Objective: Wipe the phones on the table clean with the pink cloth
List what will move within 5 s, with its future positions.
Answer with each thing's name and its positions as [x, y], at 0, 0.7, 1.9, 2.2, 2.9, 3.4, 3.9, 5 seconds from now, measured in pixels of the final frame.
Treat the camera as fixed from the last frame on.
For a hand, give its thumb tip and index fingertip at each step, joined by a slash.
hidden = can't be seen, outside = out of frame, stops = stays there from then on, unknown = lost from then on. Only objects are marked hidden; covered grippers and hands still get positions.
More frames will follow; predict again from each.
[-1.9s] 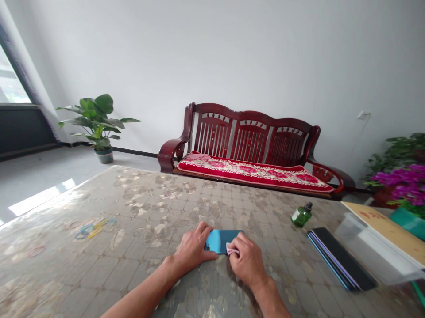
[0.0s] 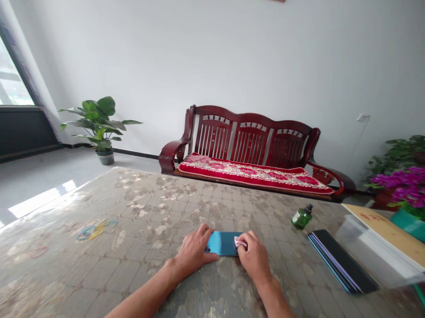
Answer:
small pink cloth: [239, 242] [233, 239] [221, 245] [228, 239] [223, 246] [221, 247] [234, 234] [237, 231]
left hand: [215, 256]/[215, 236] [214, 255]/[215, 237] [214, 255]/[215, 235] [214, 255]/[214, 236] [214, 255]/[215, 236] [213, 255]/[214, 235] [214, 258]/[212, 236] [221, 244]/[221, 243]
right hand: [244, 243]/[239, 245] [238, 243]/[231, 243] [228, 246]/[221, 247] [234, 242]/[226, 243] [231, 247]/[222, 248] [228, 247]/[221, 248] [238, 236]/[233, 237] [243, 235]/[237, 232]

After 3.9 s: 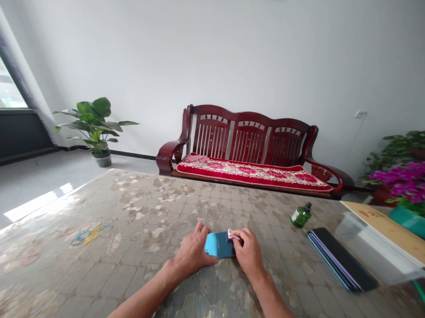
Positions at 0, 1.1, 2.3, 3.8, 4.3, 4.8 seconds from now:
small pink cloth: [232, 235] [235, 231] [225, 239] [226, 236] [232, 233] [244, 226]
left hand: [212, 260]/[210, 237] [219, 245]/[219, 244] [218, 244]/[219, 243] [217, 242]/[217, 242] [215, 243]/[216, 243] [212, 241]/[213, 241]
right hand: [237, 236]/[231, 237] [241, 236]/[236, 232] [232, 242]/[225, 239] [231, 238]/[226, 235] [238, 236]/[233, 233] [249, 229]/[246, 226]

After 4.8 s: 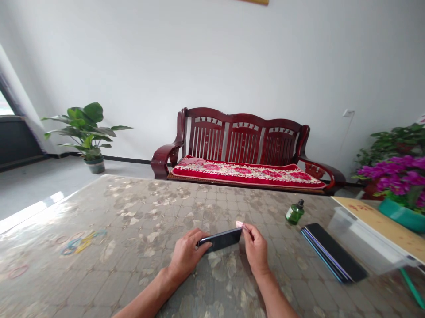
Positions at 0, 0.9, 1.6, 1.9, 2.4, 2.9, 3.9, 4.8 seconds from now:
blue-backed smartphone: [220, 240] [221, 242] [221, 247] [221, 247] [220, 249] [220, 247] [213, 256] [216, 258]
small pink cloth: [240, 225] [238, 230] [235, 239] [235, 239] [231, 244] [228, 244] [213, 267] [215, 259]
left hand: [208, 242]/[209, 242] [208, 242]/[209, 242] [211, 244]/[209, 244] [211, 244]/[208, 244] [201, 243]/[206, 244] [197, 246]/[210, 236] [198, 246]/[213, 229] [207, 239]/[215, 228]
right hand: [244, 228]/[242, 226] [246, 228]/[239, 230] [241, 231]/[235, 239] [239, 231]/[235, 239] [234, 233]/[230, 242] [232, 234]/[227, 240] [216, 252]/[211, 262] [218, 245]/[213, 251]

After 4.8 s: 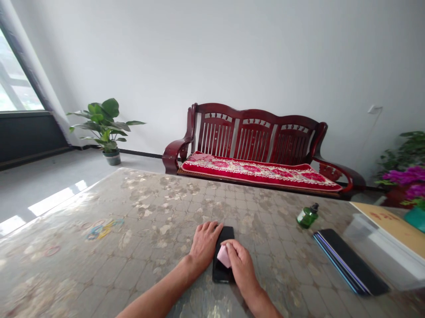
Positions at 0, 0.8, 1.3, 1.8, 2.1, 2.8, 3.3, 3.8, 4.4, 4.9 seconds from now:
small pink cloth: [224, 256] [229, 251] [224, 230] [220, 235] [220, 240] [223, 237] [227, 239] [226, 241] [222, 238] [221, 255]
left hand: [216, 236]/[224, 226] [217, 276]/[220, 259] [220, 290]/[221, 270] [221, 288]/[220, 273] [221, 288]/[221, 272] [219, 278]/[219, 270] [219, 279]/[218, 272] [219, 279]/[218, 271] [220, 279]/[218, 272] [223, 271]/[211, 267]
right hand: [227, 243]/[221, 248] [233, 250]/[229, 253] [229, 231]/[225, 235] [225, 235]/[219, 239] [225, 240]/[218, 243] [227, 235]/[223, 240] [230, 236]/[227, 241] [229, 239]/[225, 244] [227, 235]/[222, 242] [228, 253]/[220, 258]

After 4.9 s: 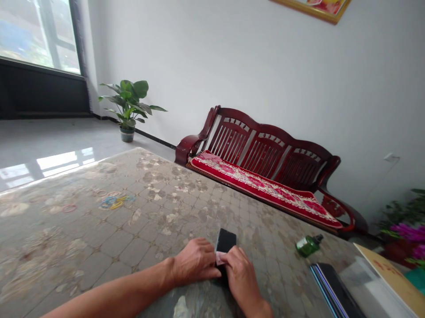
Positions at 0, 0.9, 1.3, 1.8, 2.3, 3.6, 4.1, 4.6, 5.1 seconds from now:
blue-backed smartphone: [224, 256] [222, 259] [224, 242] [229, 260] [230, 258] hidden [229, 254] stops
small pink cloth: [220, 258] [221, 266] [238, 259] [238, 244] [234, 246] [226, 236] [227, 236] [228, 235] [232, 235]
left hand: [221, 274]/[209, 267] [213, 249]/[236, 248] [211, 249]/[213, 231] [216, 298]/[226, 263] [220, 285]/[227, 271] unknown
right hand: [228, 258]/[220, 261] [228, 268]/[218, 271] [241, 259]/[236, 263] [243, 246]/[236, 245] [239, 247]/[233, 251] [232, 237]/[226, 242] [232, 237]/[226, 242] [233, 236]/[227, 241] [238, 237]/[232, 242]

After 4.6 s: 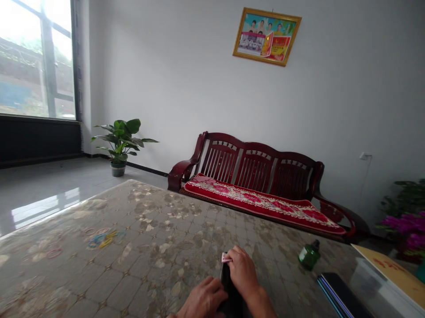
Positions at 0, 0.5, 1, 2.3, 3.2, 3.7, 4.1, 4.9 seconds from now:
small pink cloth: [226, 258] [230, 257] [232, 257] [226, 260] [235, 255] [233, 278] [231, 277] [233, 268]
left hand: outside/[223, 307] [223, 317]/[224, 305] [229, 314]/[225, 303] outside/[228, 308] outside/[227, 308] stops
right hand: [231, 258]/[225, 264] [236, 259]/[231, 265] [239, 259]/[232, 265] [230, 259]/[227, 267] [238, 255]/[234, 261] [237, 273]/[234, 282] [237, 276]/[232, 285] [239, 268]/[234, 274]

